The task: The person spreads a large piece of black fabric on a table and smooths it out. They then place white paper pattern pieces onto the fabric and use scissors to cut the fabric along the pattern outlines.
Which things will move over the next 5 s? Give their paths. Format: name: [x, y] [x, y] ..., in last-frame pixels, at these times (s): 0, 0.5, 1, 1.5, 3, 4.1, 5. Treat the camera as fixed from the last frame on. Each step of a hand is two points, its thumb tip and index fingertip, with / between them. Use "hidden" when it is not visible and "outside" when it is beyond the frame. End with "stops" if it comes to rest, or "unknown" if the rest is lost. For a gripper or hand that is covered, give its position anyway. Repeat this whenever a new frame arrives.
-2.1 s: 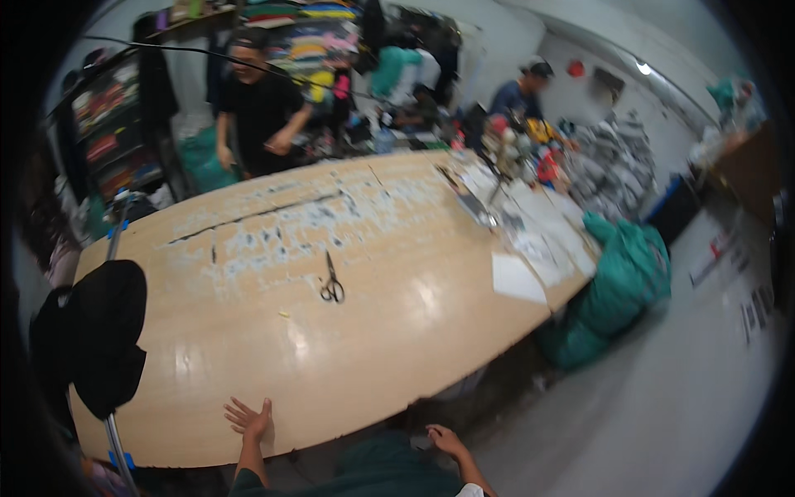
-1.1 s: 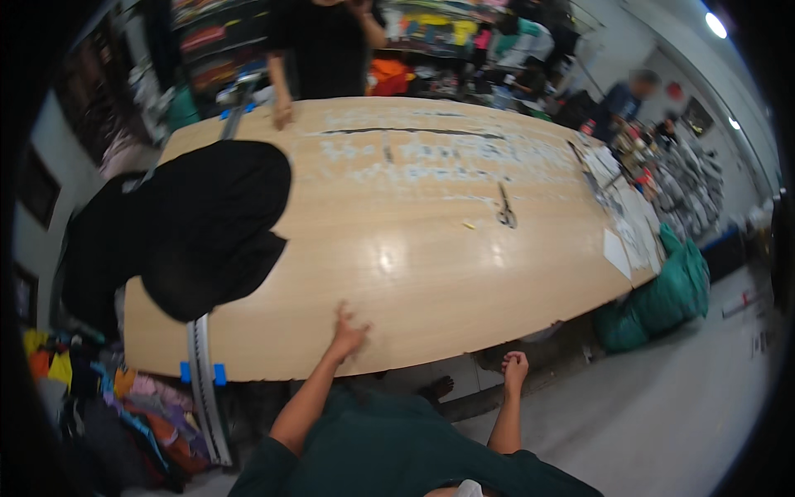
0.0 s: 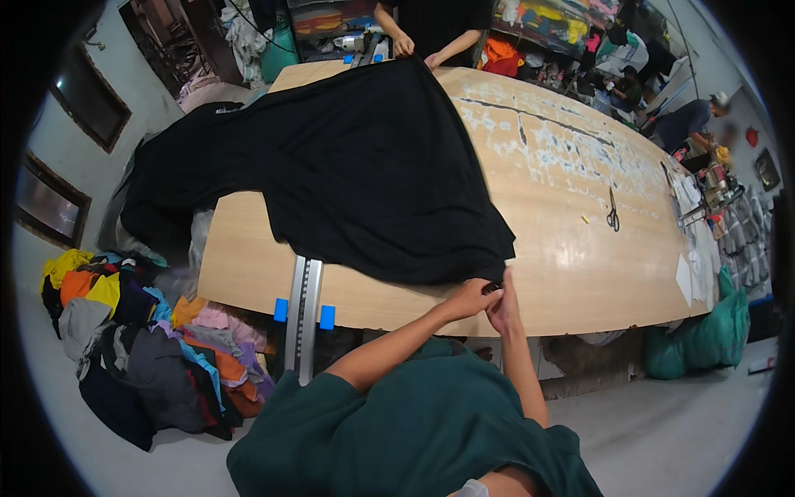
large black fabric: [366, 174] [392, 172] [362, 132] [398, 134] [348, 180] [346, 124] [317, 177]
left hand: [505, 293]/[492, 288] [359, 252]/[338, 258] [390, 205]/[386, 211] [471, 275]/[472, 288] [442, 278]/[451, 275] [224, 200]/[233, 201] [228, 274]/[241, 272]
right hand: [507, 269]/[486, 268] [576, 248]/[569, 250] [500, 282]/[489, 284] [476, 245]/[466, 254] [497, 277]/[454, 268] [519, 248]/[525, 240] [459, 300]/[464, 286]

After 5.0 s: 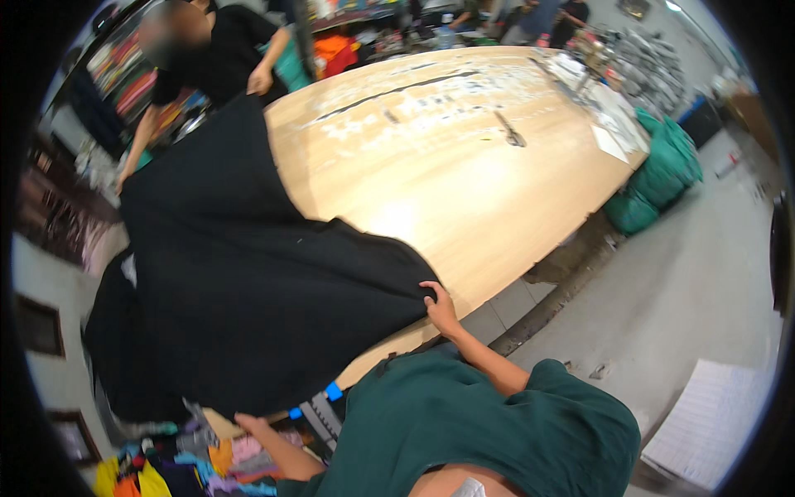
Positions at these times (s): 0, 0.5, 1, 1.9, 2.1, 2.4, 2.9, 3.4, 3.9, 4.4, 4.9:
large black fabric: [242, 273] [245, 279] [248, 283] [236, 303] [238, 309] [243, 304] [247, 282] [238, 290] [240, 293] [238, 297] [196, 319]
left hand: [231, 402]/[239, 392] [235, 393]/[242, 394] [209, 432]/[218, 429] [233, 408]/[248, 413] [248, 416]/[258, 419] [254, 398]/[240, 407] [280, 367]/[265, 364] [282, 372]/[268, 369] [282, 372]/[269, 368] [289, 383]/[276, 378] [311, 369]/[306, 361]
right hand: [427, 298]/[423, 284] [424, 276]/[421, 266] [424, 307]/[422, 304] [386, 320]/[392, 309] [391, 338]/[396, 326] [392, 342]/[397, 332] [390, 351]/[395, 341] [391, 349]/[397, 341] [391, 350]/[396, 340] [392, 348]/[399, 342] [416, 318]/[420, 313]

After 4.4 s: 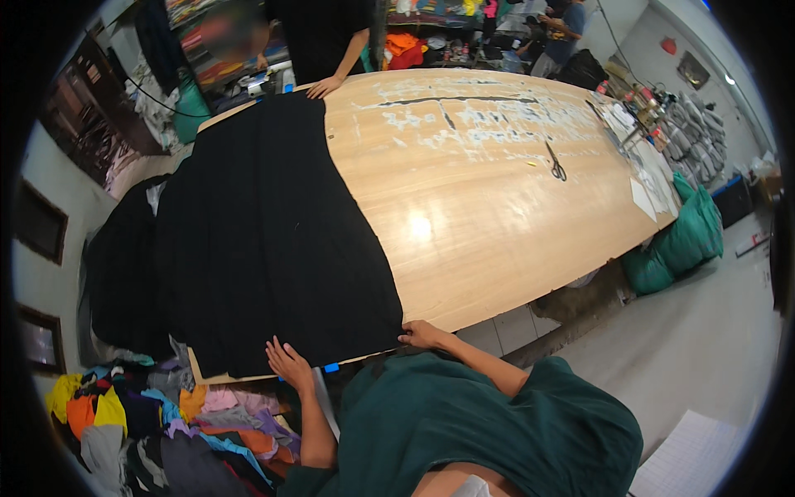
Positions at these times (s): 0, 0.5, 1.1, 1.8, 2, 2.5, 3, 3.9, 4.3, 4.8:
large black fabric: [267, 242] [219, 250] [219, 250] [219, 250] [219, 250] [219, 250] [219, 250] [234, 212] [264, 212] [311, 200]
black fabric strip: hidden hidden [321, 234] [321, 234] [321, 234] [362, 225] [415, 201] [433, 134] stops
fabric end cutter with blue handle: [262, 83] [262, 83] [279, 351] [260, 238] [257, 159] hidden hidden [275, 73] stops
left hand: [286, 345]/[274, 338] [315, 335]/[312, 326] [301, 337]/[305, 330] [310, 215]/[302, 208] [366, 190]/[364, 177] [339, 312]/[329, 306] [415, 311]/[417, 309] [271, 310]/[266, 308] [352, 260]/[350, 265] [366, 237]/[359, 244]
right hand: [398, 338]/[405, 334] [428, 314]/[433, 311] [442, 312]/[442, 285] [445, 312]/[443, 285] [447, 312]/[443, 286] [430, 293]/[433, 281] [420, 298]/[419, 280] [456, 298]/[456, 277] [461, 314]/[457, 297] [535, 301]/[531, 293]

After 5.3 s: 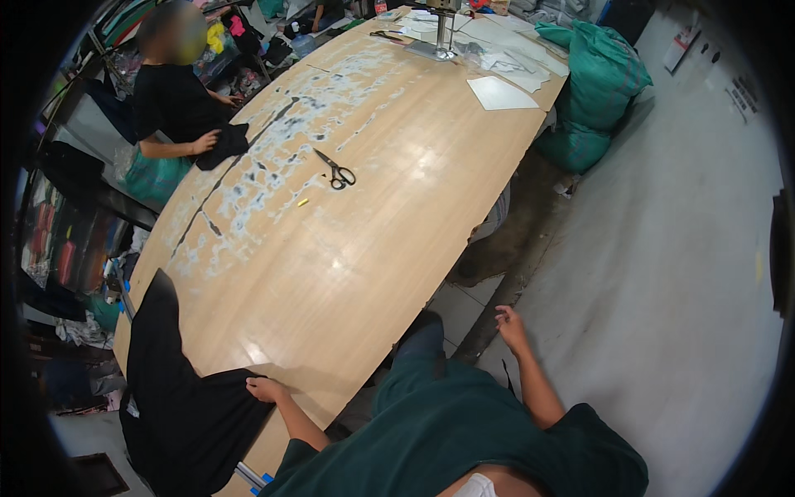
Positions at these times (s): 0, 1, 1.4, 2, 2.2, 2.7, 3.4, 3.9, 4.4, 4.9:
large black fabric: [180, 404] [209, 285] [192, 305] [195, 301] [203, 279] [231, 238] [352, 92] [351, 92] [367, 80] [376, 89]
black-handled tailor's scissors: [337, 171] [337, 171] [337, 171] [337, 171] [337, 171] [342, 145] [445, 71] [447, 63] [478, 54] [497, 52]
yellow tailor's chalk: [303, 201] [301, 206] [300, 210] [309, 196] hidden hidden hidden [436, 74] [457, 68] [460, 63]
left hand: [244, 378]/[249, 379] [307, 207]/[292, 217] [306, 209]/[297, 222] [306, 197]/[308, 211] [319, 179]/[322, 193] [334, 150]/[336, 162] [434, 73]/[435, 82] [428, 80]/[428, 88] [448, 72]/[450, 81] [456, 75]/[451, 75]
right hand: [497, 317]/[494, 308] [459, 146]/[460, 132] [458, 143]/[459, 130] [458, 144]/[459, 131] [458, 144]/[459, 131] [459, 148]/[459, 133] [495, 94]/[489, 92] [444, 76]/[435, 67] [475, 59]/[475, 56] [494, 55]/[491, 50]

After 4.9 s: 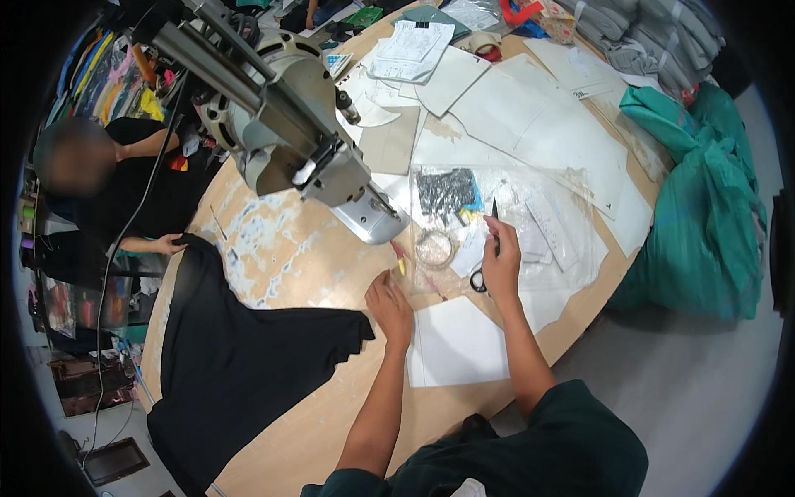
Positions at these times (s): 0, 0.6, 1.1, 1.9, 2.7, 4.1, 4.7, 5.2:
large black fabric: [230, 367] [230, 367] [230, 367] [230, 367] [230, 367] [273, 403] [275, 408] [291, 382]
yellow tailor's chalk: [401, 266] [395, 280] [401, 288] [410, 304] [411, 302] hidden [417, 296] [417, 296]
clipped stack of order sheets: [411, 52] [412, 51] [412, 70] [417, 89] [418, 86] [423, 99] stops
white paper pattern piece: [456, 343] [456, 343] [456, 343] [456, 343] [456, 343] [456, 343] [465, 346] [473, 340]
left hand: [395, 283]/[390, 274] [396, 288]/[388, 276] [395, 291]/[388, 278] [395, 289]/[389, 276] [396, 284]/[390, 272] [429, 430]/[410, 412] [362, 442]/[355, 435] [340, 464]/[328, 472]
right hand: [491, 232]/[489, 214] [411, 62]/[412, 46] [415, 98]/[417, 82] [428, 106]/[427, 97] [448, 47]/[450, 49] [486, 355]/[504, 327] [505, 362]/[525, 345] [506, 365]/[531, 348]

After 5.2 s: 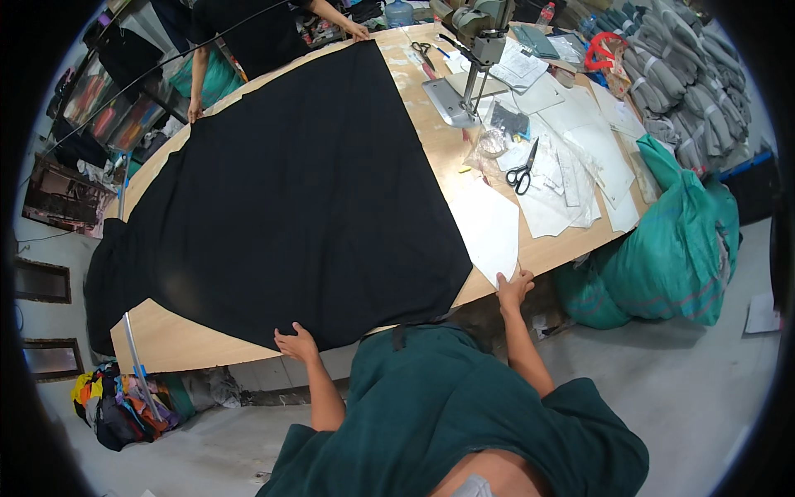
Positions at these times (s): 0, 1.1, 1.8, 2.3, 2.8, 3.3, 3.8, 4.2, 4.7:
large black fabric: [304, 211] [274, 219] [259, 226] [285, 208] [284, 220] [292, 220] [295, 219] [291, 216] [294, 222]
white paper pattern piece: [487, 230] [515, 165] stops
left hand: [294, 325]/[275, 331] [287, 326]/[295, 329] [265, 326]/[273, 315] [237, 329]/[245, 320] [235, 348]/[242, 349] [250, 351]/[256, 354] [254, 348]/[258, 349] [255, 348]/[259, 348] [251, 354]/[256, 354]
right hand: [499, 276]/[523, 272] [475, 250]/[477, 243] [468, 248]/[471, 246] [477, 244]/[487, 241] [480, 261]/[488, 259] [485, 267]/[491, 267] [490, 269]/[496, 271] [492, 273]/[497, 272] [498, 275]/[502, 270]

